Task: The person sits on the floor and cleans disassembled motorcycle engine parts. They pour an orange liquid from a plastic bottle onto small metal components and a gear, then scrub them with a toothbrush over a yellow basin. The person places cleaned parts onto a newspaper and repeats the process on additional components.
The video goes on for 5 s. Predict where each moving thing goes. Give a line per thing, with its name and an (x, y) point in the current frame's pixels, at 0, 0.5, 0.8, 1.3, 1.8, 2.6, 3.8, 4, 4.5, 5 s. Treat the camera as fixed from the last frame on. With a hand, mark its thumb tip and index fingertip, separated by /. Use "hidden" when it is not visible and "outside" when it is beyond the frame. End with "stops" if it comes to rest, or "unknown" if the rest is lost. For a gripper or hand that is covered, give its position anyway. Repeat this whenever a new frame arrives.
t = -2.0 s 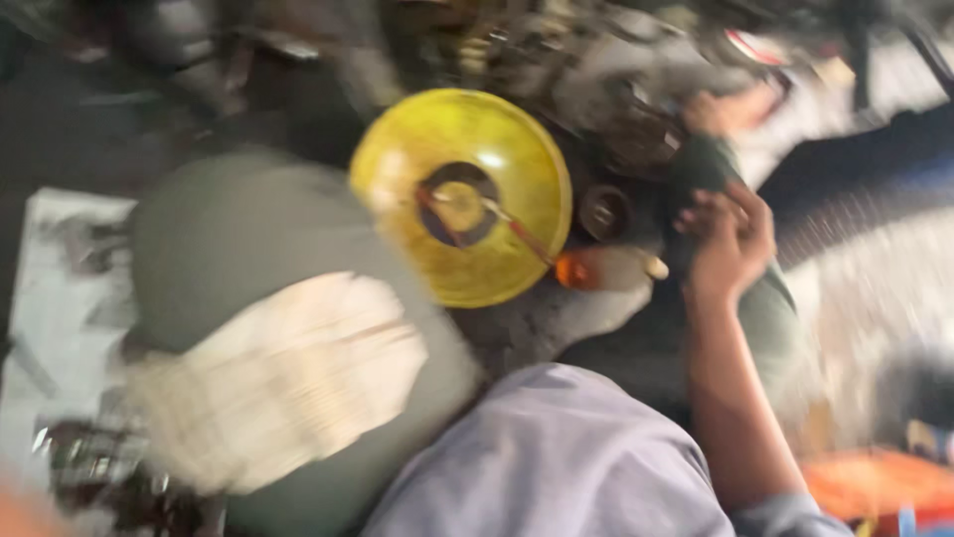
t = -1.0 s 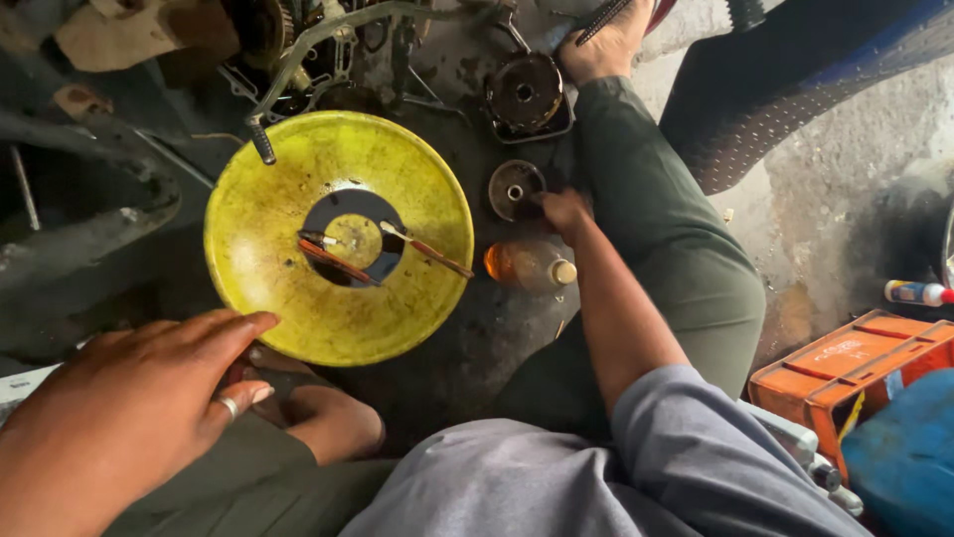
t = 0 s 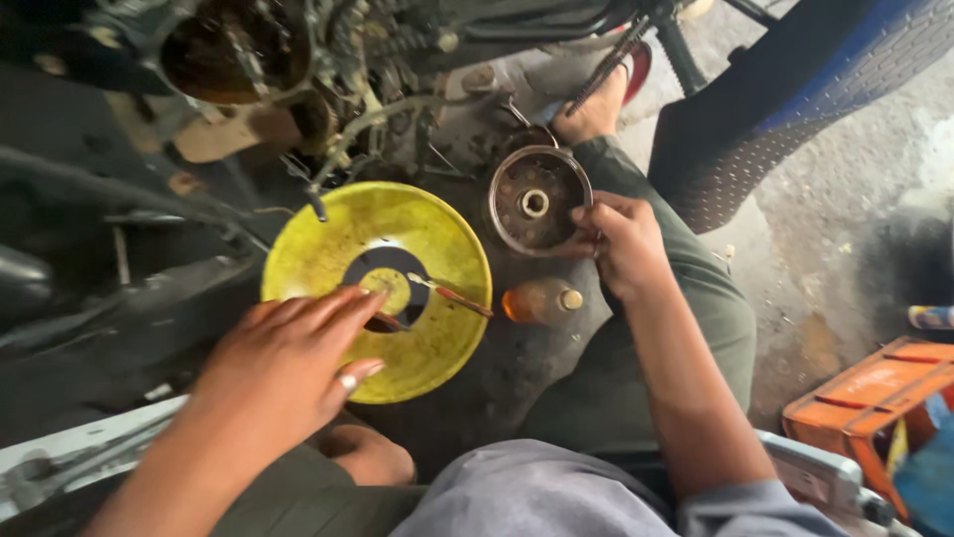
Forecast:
brown metal flywheel rotor drum: (538, 200) (292, 361) (143, 425) (185, 431) (388, 350) (419, 348) (431, 349) (421, 337) (415, 318) outside
left hand: (367, 373)/(372, 293) outside/(112, 281) outside/(72, 284) outside/(58, 298) (431, 400)/(470, 455) (430, 456)/(226, 392) (454, 445)/(380, 381) (437, 425)/(377, 365) (422, 408)/(350, 370) outside
right hand: (581, 213)/(567, 210) (444, 328)/(393, 374) (466, 353)/(428, 383) (457, 364)/(415, 296) (488, 249)/(375, 236) (557, 248)/(409, 222) (462, 199)/(350, 213) (442, 207)/(339, 249) (469, 211)/(369, 211) (482, 231)/(461, 232)

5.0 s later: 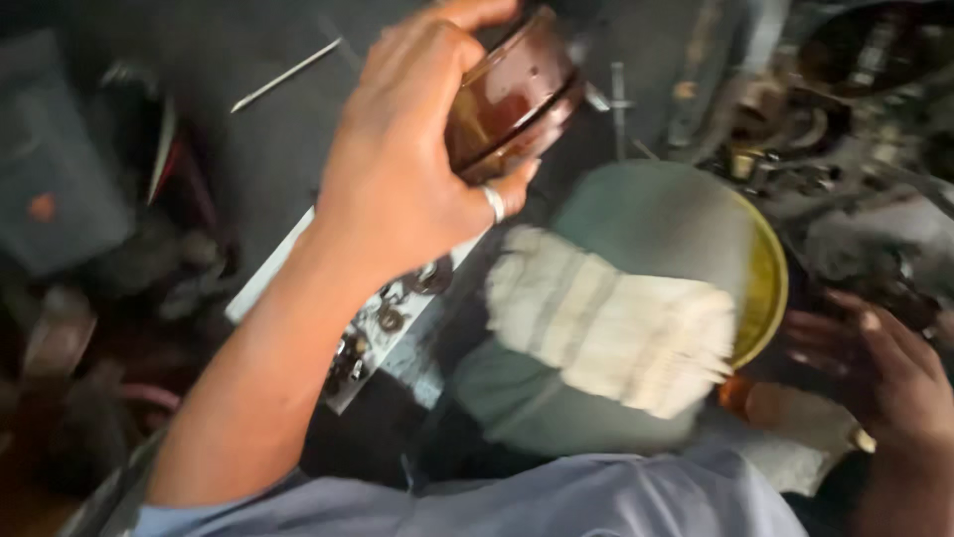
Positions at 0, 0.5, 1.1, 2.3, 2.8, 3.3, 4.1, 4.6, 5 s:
brown metal flywheel rotor drum: (514, 94) (423, 256) (423, 267) (423, 267) hidden hidden hidden hidden hidden
left hand: (512, 169)/(471, 83) (408, 268)/(400, 230) (388, 359)/(400, 329) (381, 405)/(388, 397) (530, 311)/(546, 290) (597, 331)/(619, 301) (600, 303)/(612, 272) (603, 302)/(623, 274) (835, 284)/(819, 239)
right hand: (889, 311)/(832, 297) (881, 333)/(847, 322) (852, 334)/(828, 321) (842, 351)/(819, 336) (673, 336)/(682, 325) (858, 313)/(866, 298) (916, 323)/(908, 337) (938, 333)/(929, 342) outside

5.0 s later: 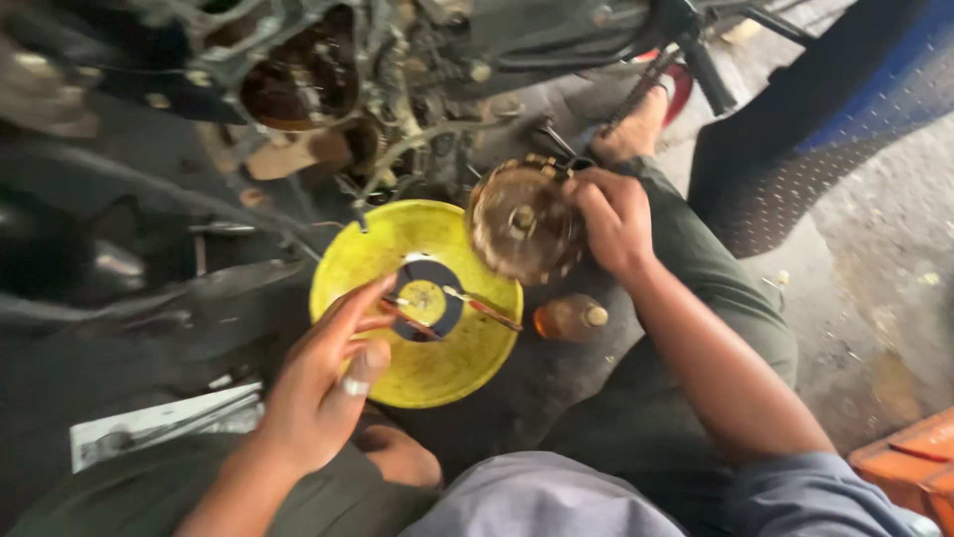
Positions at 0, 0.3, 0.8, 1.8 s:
round slotted clutch basket with gear: (525, 221) (371, 326) (322, 367) (298, 406)
left hand: (383, 345)/(383, 279) (184, 320)/(351, 226) (139, 354)/(284, 232) (87, 368)/(275, 230)
right hand: (581, 189)/(571, 190) (437, 258)/(441, 215) (352, 476)/(495, 308) outside/(491, 419)

